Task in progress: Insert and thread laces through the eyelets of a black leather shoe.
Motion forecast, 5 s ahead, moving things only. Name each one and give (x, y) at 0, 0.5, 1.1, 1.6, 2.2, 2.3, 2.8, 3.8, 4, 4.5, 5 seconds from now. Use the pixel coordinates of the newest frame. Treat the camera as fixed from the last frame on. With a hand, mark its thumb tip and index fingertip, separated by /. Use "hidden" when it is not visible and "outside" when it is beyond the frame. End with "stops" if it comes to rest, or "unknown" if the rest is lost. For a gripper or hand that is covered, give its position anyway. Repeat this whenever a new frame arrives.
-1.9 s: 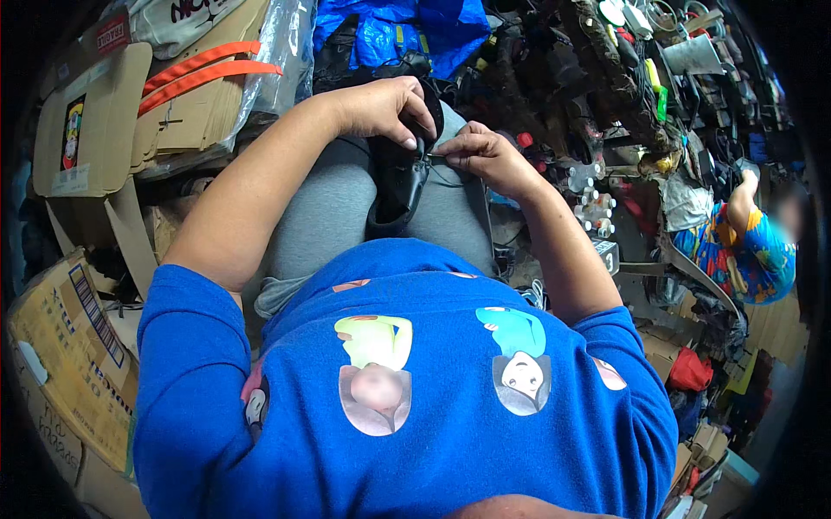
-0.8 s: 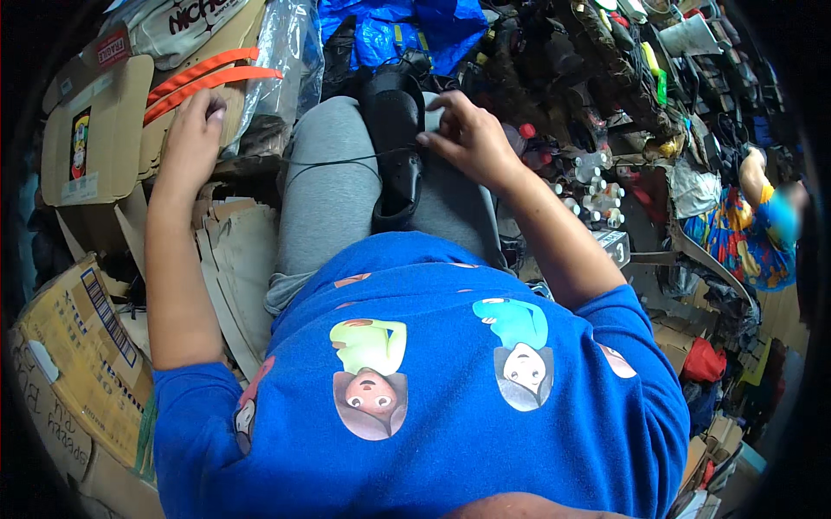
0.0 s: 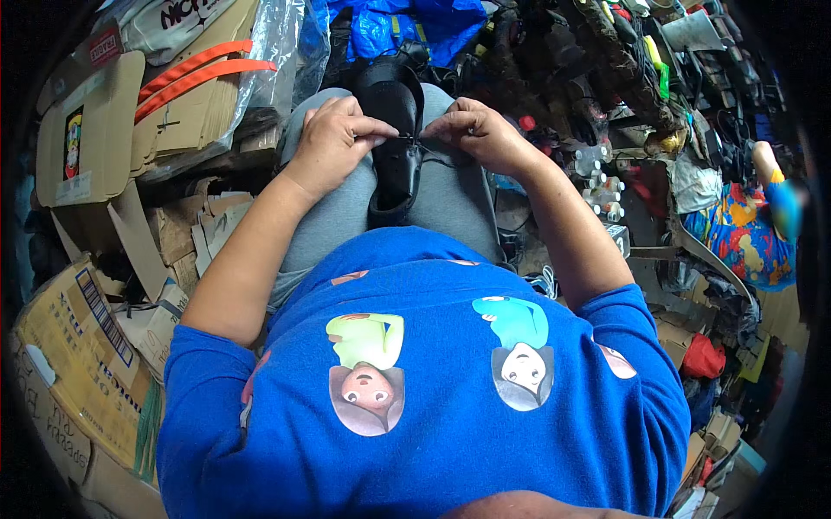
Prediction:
black shoelace: (410, 139) (413, 140) (409, 137) (411, 138) (417, 140) (421, 142) (414, 137) (405, 144) (394, 137) (420, 138) (398, 136)
left hand: (374, 140)/(392, 131) (381, 141)/(395, 132) (377, 143)/(389, 130) (393, 141)/(393, 129) (376, 138)/(376, 131) (381, 137)/(383, 130) (377, 136)/(381, 130) (257, 156)/(276, 165) (163, 158)/(162, 144) (302, 143)/(302, 103) (175, 164)/(174, 178)
right hand: (462, 142)/(426, 134) (442, 143)/(423, 136) (443, 148)/(423, 128) (420, 142)/(417, 129) (444, 148)/(452, 143) (467, 161)/(471, 156) (441, 134)/(444, 127) (518, 102)/(497, 119) (551, 159)/(549, 151) (506, 164)/(510, 135) (516, 125)/(520, 134)

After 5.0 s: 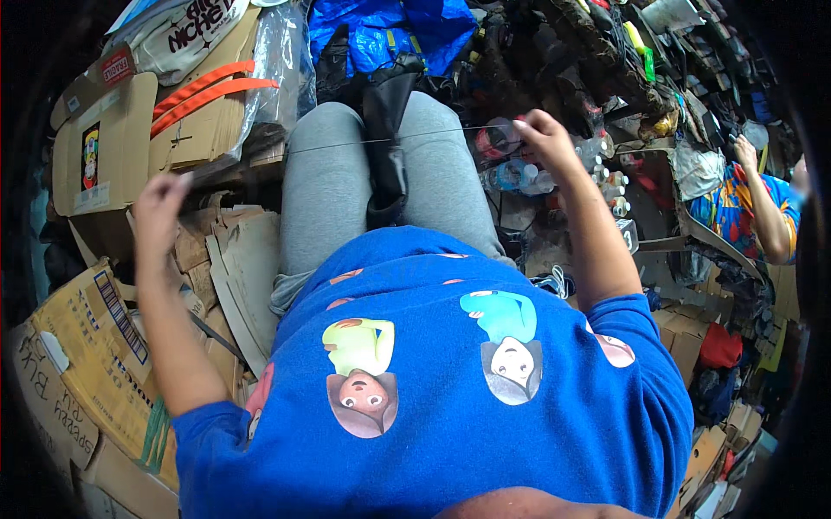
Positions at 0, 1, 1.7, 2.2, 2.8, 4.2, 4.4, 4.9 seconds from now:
black leather shoe: (386, 147) (414, 158) (399, 163) (397, 158) (394, 158) (391, 161) (390, 157) (387, 155)
black shoelace: (390, 140) (421, 158) (421, 158) (433, 148) (421, 142) (408, 149) (405, 138) (409, 150)
left hand: (188, 175)/(188, 189) (395, 207)/(395, 178) (401, 146)/(414, 110) (408, 132)/(408, 87) (410, 144)/(410, 135) (393, 149)/(413, 144) (395, 141)/(410, 126) (378, 151)/(382, 133)
right hand: (507, 124)/(512, 132) (449, 112)/(460, 111) (434, 146)/(443, 110) (497, 145)/(487, 132) (443, 140)/(434, 135) (437, 161)/(430, 156) (426, 148)/(422, 146) (436, 168)/(439, 149)

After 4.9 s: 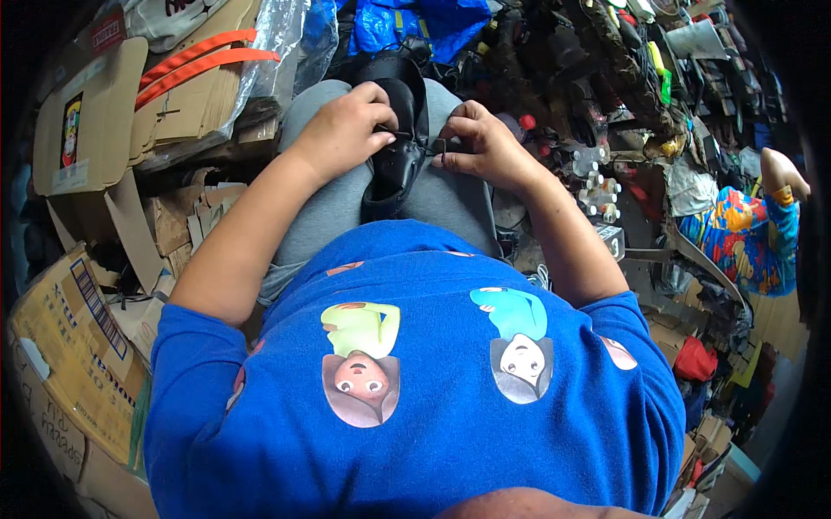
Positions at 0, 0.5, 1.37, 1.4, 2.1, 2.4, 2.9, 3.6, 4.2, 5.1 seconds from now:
black leather shoe: (396, 145) (399, 135) (411, 132) (413, 131) (395, 152) (400, 151) (399, 131) (408, 129) (400, 144) (403, 146)
black shoelace: (421, 143) (423, 134) (453, 142) (453, 142) (453, 142) (429, 147) (313, 134) (447, 150) (433, 141) (431, 138)
left hand: (385, 139)/(391, 120) (321, 66)/(339, 74) (414, 190)/(395, 135) (416, 189)/(396, 142) (415, 127)/(413, 98) (431, 126)/(425, 80) (411, 191)/(393, 152) (411, 153)/(398, 142) (417, 122)/(422, 108) (419, 122)/(432, 115)
right hand: (444, 163)/(448, 144) (514, 79)/(493, 83) (438, 106)/(434, 58) (430, 106)/(432, 65) (431, 132)/(446, 114) (438, 164)/(448, 158) (434, 114)/(425, 91) (448, 104)/(452, 93) (456, 145)/(445, 135) (452, 147)/(440, 133)

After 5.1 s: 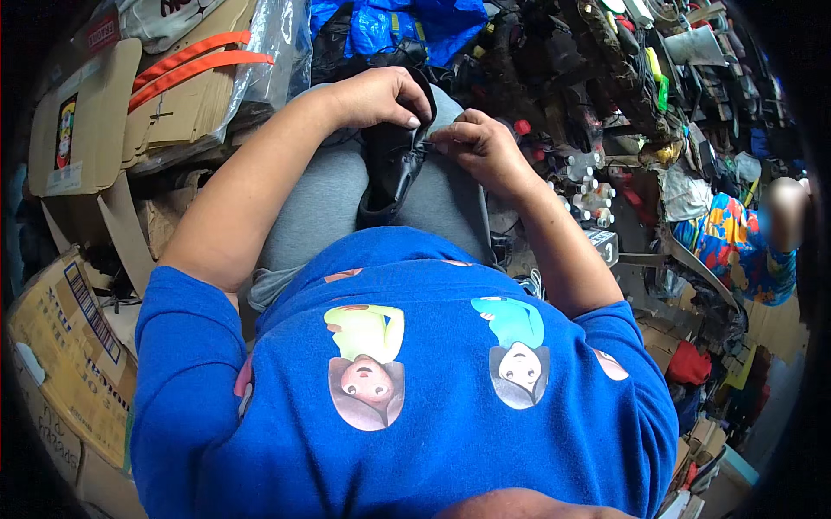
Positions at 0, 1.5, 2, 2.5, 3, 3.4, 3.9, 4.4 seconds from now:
black shoelace: (423, 143) (421, 142) (421, 147) (424, 144) (420, 143) (421, 142) (347, 125) (393, 136)
left hand: (411, 127)/(425, 119) (401, 134)/(423, 116) (409, 126)/(423, 120) (400, 139)/(427, 123) (400, 135)/(424, 112) (331, 132)/(327, 113) (215, 94)/(216, 70) (185, 80)/(191, 70)
right hand: (445, 152)/(433, 138) (439, 145)/(431, 138) (445, 157)/(430, 144) (443, 146)/(431, 140) (434, 150)/(426, 138) (408, 122)/(420, 90) (424, 142)/(428, 125) (440, 154)/(421, 143)

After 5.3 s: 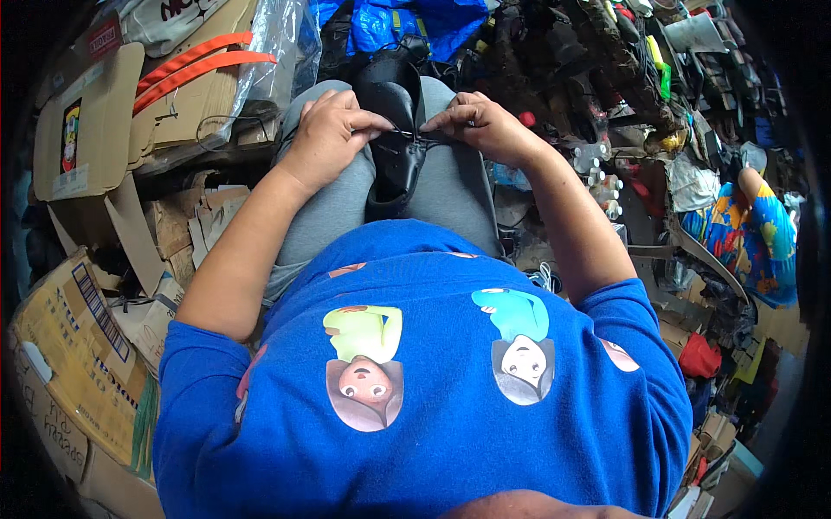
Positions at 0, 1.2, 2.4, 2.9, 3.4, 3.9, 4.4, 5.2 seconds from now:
black shoelace: (408, 134) (412, 135) (418, 133) (428, 130) (398, 131) (389, 128) (403, 133) (420, 134)
left hand: (373, 137)/(385, 130) (385, 134)/(394, 126) (377, 137)/(366, 132) (389, 130)/(390, 126) (366, 137)/(371, 132) (152, 167)/(158, 161) (219, 177)/(219, 169) (361, 148)/(357, 131)
right hand: (445, 132)/(426, 127) (442, 137)/(419, 129) (437, 133)/(441, 129) (476, 101)/(479, 94) (430, 133)/(432, 126) (539, 96)/(533, 96) (494, 146)/(487, 140) (443, 147)/(449, 138)

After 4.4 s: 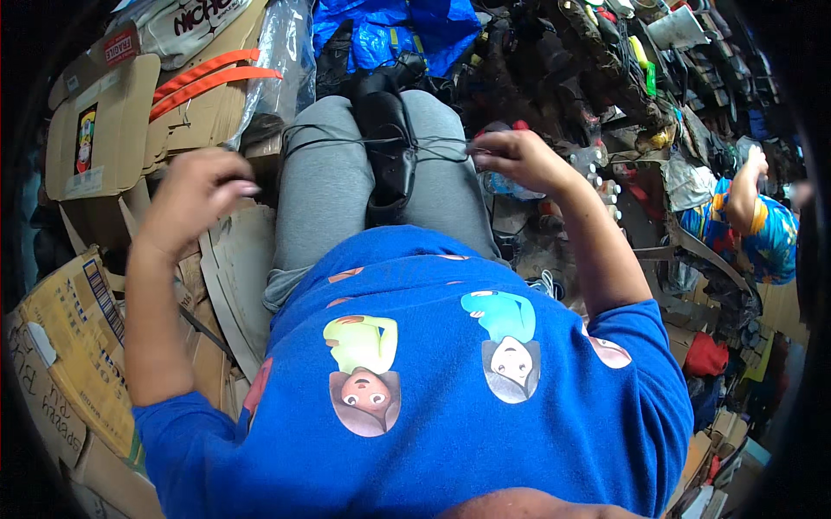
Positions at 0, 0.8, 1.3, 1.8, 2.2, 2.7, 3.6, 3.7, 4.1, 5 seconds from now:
black shoelace: (400, 141) (418, 144) (403, 139) (430, 139) (426, 137) (416, 136) (408, 141) (414, 138) (403, 139) (404, 140)
left hand: (229, 182)/(229, 176) (362, 157)/(358, 142) (150, 195)/(153, 204) (405, 130)/(390, 100) (408, 136)/(404, 130) (406, 136)/(406, 132) (392, 145)/(403, 130) (383, 137)/(388, 104) (330, 168)/(327, 153) (232, 164)/(243, 160)
right hand: (488, 152)/(481, 148) (440, 156)/(445, 147) (492, 140)/(495, 141) (452, 131)/(451, 123) (441, 133)/(432, 126) (433, 139)/(424, 132) (421, 147)/(414, 137) (429, 126)/(421, 126) (445, 137)/(449, 126) (509, 144)/(507, 144)

